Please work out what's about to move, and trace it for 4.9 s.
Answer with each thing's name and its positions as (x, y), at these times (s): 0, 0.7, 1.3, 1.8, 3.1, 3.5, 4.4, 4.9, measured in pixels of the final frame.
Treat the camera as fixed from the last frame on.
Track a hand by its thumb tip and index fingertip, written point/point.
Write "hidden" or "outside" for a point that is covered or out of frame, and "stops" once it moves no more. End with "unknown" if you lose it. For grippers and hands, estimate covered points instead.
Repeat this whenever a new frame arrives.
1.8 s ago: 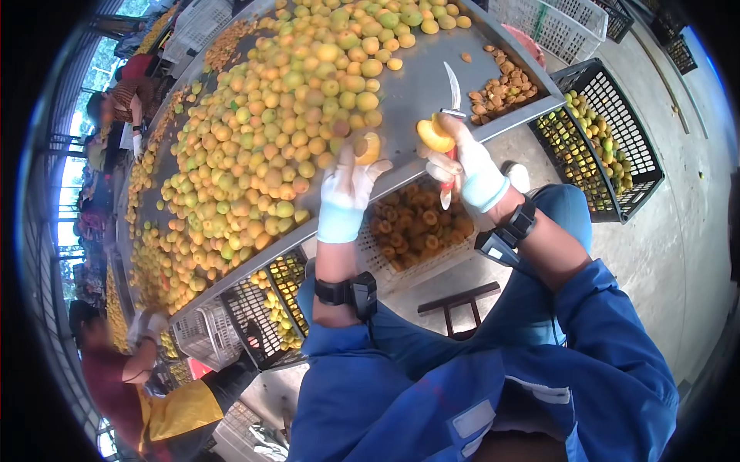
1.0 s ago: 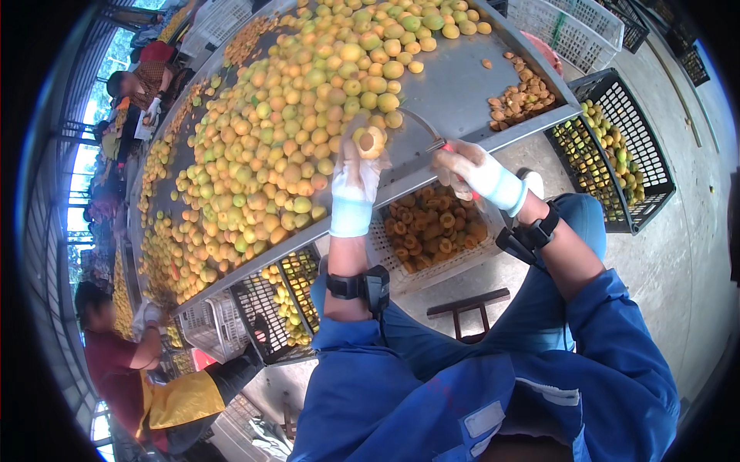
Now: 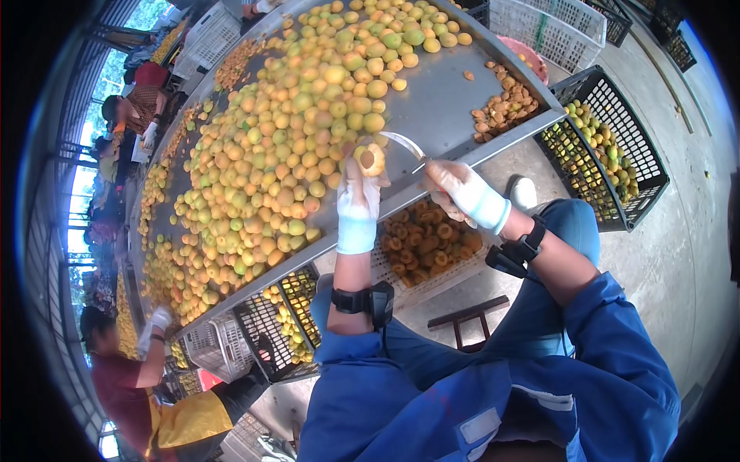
red-handled curved knife: (427, 165) (487, 139) (482, 155) (513, 131) (539, 125) (550, 118) (590, 108) (580, 104)
yellow apricot half: (369, 159) (403, 159) (399, 157) (433, 122) (480, 99) (487, 108) hidden hidden
brown apricot pit: (367, 159) (401, 158) (398, 156) (431, 120) (495, 76) hidden hidden hidden
left hand: (346, 160)/(363, 140) (382, 157)/(400, 142) (386, 157)/(394, 136) (420, 115)/(429, 112) (475, 77)/(483, 86) (480, 91)/(489, 102) (454, 111)/(449, 101) (507, 97)/(504, 88)
right hand: (434, 164)/(436, 189) (461, 139)/(463, 136) (454, 150)/(452, 147) (494, 114)/(483, 119) (537, 104)/(521, 106) (543, 101)/(531, 104) (583, 111)/(569, 116) (569, 107)/(566, 112)

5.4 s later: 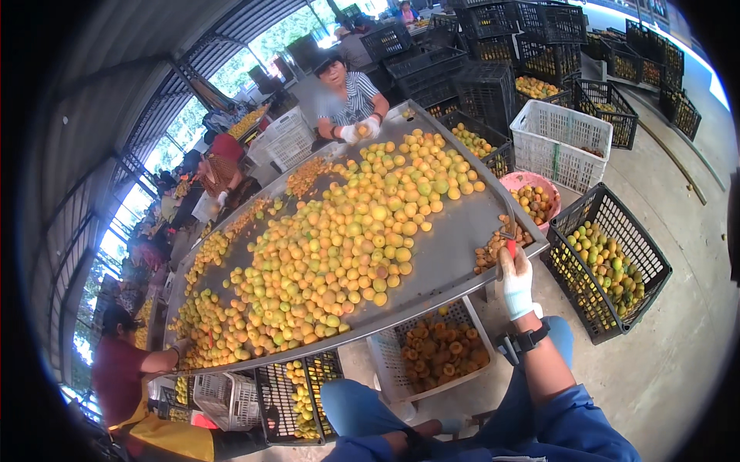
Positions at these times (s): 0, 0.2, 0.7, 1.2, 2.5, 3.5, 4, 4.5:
red-handled curved knife: (511, 244) (495, 253) (457, 259) (450, 261) (454, 249) (446, 251) (442, 260) (427, 285)
green-yellow apricot: hidden hidden hidden hidden hidden hidden (382, 259) (389, 278)
left hand: (473, 420)/(476, 423) (484, 400)/(485, 404) (484, 398)/(487, 399) (410, 352)/(420, 351) (365, 238)/(361, 236) (396, 222)/(386, 205) (386, 268)/(377, 248) (400, 288)/(381, 265)
right hand: (505, 250)/(502, 247) (488, 258)/(486, 259) (452, 266)/(452, 263) (447, 270)/(446, 268) (451, 257)/(453, 268) (445, 260)/(445, 269) (439, 268)/(443, 273) (422, 292)/(430, 292)

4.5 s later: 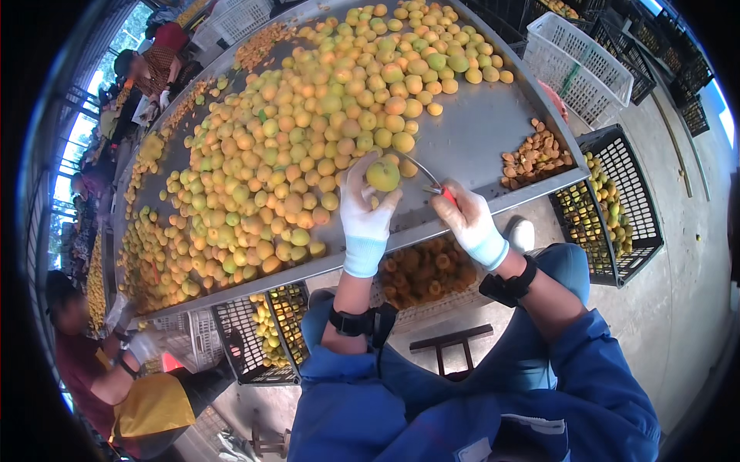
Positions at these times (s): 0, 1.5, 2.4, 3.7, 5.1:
red-handled curved knife: (443, 192) (445, 184) (446, 180) (455, 174) (431, 207)
green-yellow apricot: (383, 176) (412, 191) (417, 187) (414, 178) (398, 182)
left hand: (398, 192)/(370, 156) (423, 207)/(410, 174) (423, 200)/(412, 166) (411, 187)/(409, 159) (384, 188)/(394, 165)
right hand: (436, 202)/(444, 202) (441, 193)/(449, 197) (446, 186)/(445, 197) (466, 168)/(460, 202) (419, 217)/(439, 211)

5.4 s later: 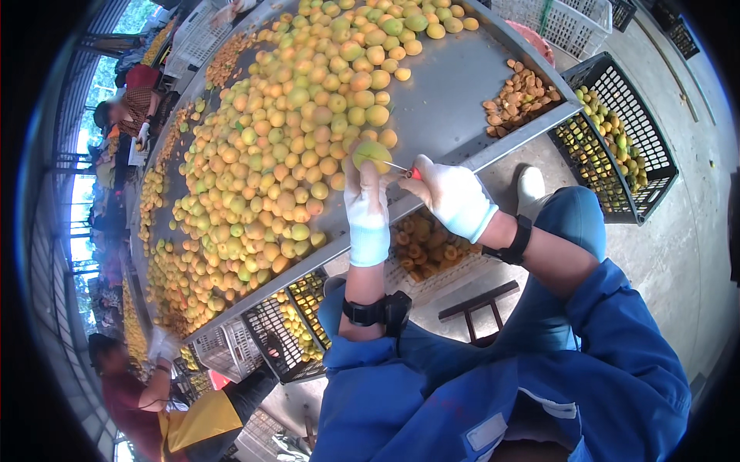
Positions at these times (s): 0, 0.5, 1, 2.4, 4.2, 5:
red-handled curved knife: (413, 173) (411, 180) (415, 171) (407, 176) (405, 178) (437, 146)
green-yellow apricot: (371, 158) (369, 162) (373, 156) (371, 160) (378, 163) (407, 162)
left hand: (363, 165)/(362, 141) (335, 165)/(366, 142) (361, 161)/(364, 143) (350, 162)/(370, 142) (365, 162)/(381, 154) (416, 171)/(392, 144)
right hand: (404, 185)/(424, 177) (403, 189)/(425, 180) (409, 181)/(417, 177) (397, 187)/(421, 180) (397, 189)/(413, 182) (418, 166)/(421, 152)

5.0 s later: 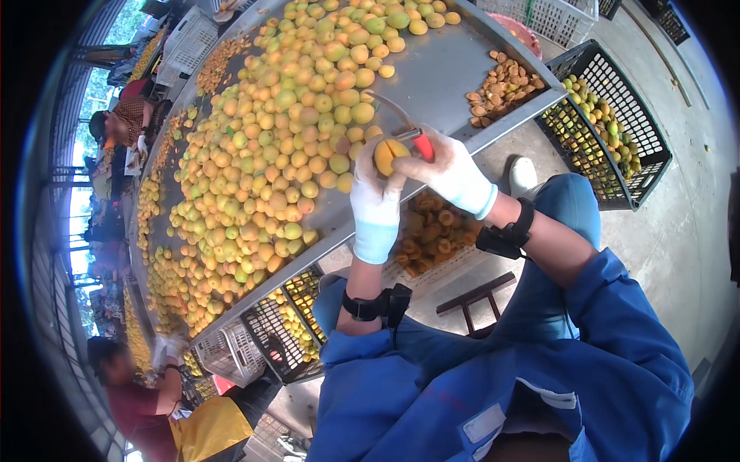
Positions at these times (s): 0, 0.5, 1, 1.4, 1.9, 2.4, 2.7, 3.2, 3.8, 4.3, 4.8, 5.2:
red-handled curved knife: (420, 139) (441, 131) (427, 160) (457, 109) (454, 137) (448, 144) (452, 136) (482, 112) (499, 98) (521, 87) (532, 69) (549, 59)
green-yellow apricot: (391, 156) (387, 158) (326, 156) (376, 154) (368, 154) (364, 162) (370, 160) (398, 124) (416, 97) (441, 64) (463, 104) (425, 201)
brown apricot pit: hidden (389, 158) (324, 156) (374, 154) (367, 154) (363, 162) (369, 160) (400, 121) hidden hidden (464, 82) (464, 82)
left hand: (400, 164)/(376, 139) (387, 165)/(387, 140) (298, 168)/(329, 134) (342, 155)/(381, 134) (342, 156)/(374, 133) (336, 154)/(373, 144) (342, 145)/(376, 142) (375, 96)/(405, 118) (395, 76)/(427, 89) (430, 54)/(435, 56) (465, 97)/(465, 98) (440, 208)/(428, 197)
right hand: (401, 159)/(405, 145) (420, 146)/(416, 146) (410, 171)/(415, 167) (450, 103)/(431, 129) (425, 143)/(419, 139) (420, 153)/(409, 150) (426, 139)/(415, 141) (460, 107)/(447, 106) (485, 83)/(461, 85) (503, 76)/(497, 74) (519, 69)/(519, 77) (541, 61)/(534, 57)

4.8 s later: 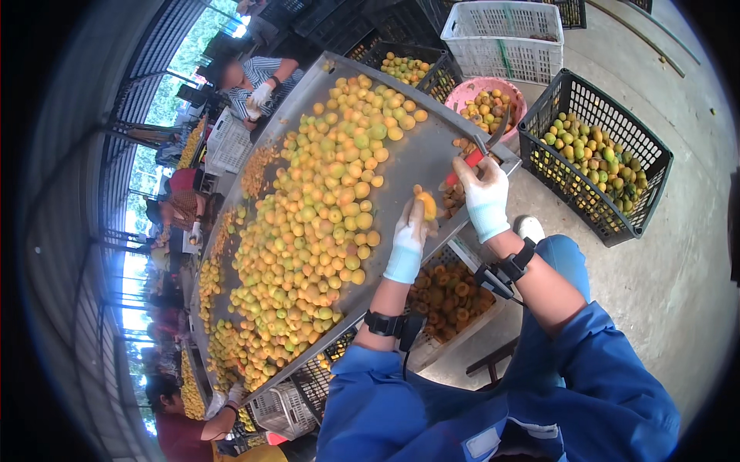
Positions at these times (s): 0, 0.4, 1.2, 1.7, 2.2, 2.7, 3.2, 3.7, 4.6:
red-handled curved knife: (474, 156) (479, 145) (462, 145) (444, 156) (458, 152) (427, 167) (415, 186) (424, 179) (430, 147)
green-yellow apricot: (425, 206) (412, 286) hidden hidden hidden hidden hidden hidden hidden
left hand: (421, 202)/(430, 197) (422, 290)/(418, 281) (437, 177)/(433, 176) (357, 131)/(345, 134) (363, 124)/(347, 126) (292, 148)/(310, 141) (311, 198)/(313, 196) (327, 100)/(321, 98) (346, 89)/(343, 90)
right hand: (460, 163)/(467, 167) (469, 152)/(468, 147) (450, 158)/(449, 157) (437, 165)/(439, 162) (447, 162)/(448, 162) (420, 178)/(422, 175) (410, 200)/(416, 199) (416, 190)/(416, 191) (419, 154)/(417, 151)

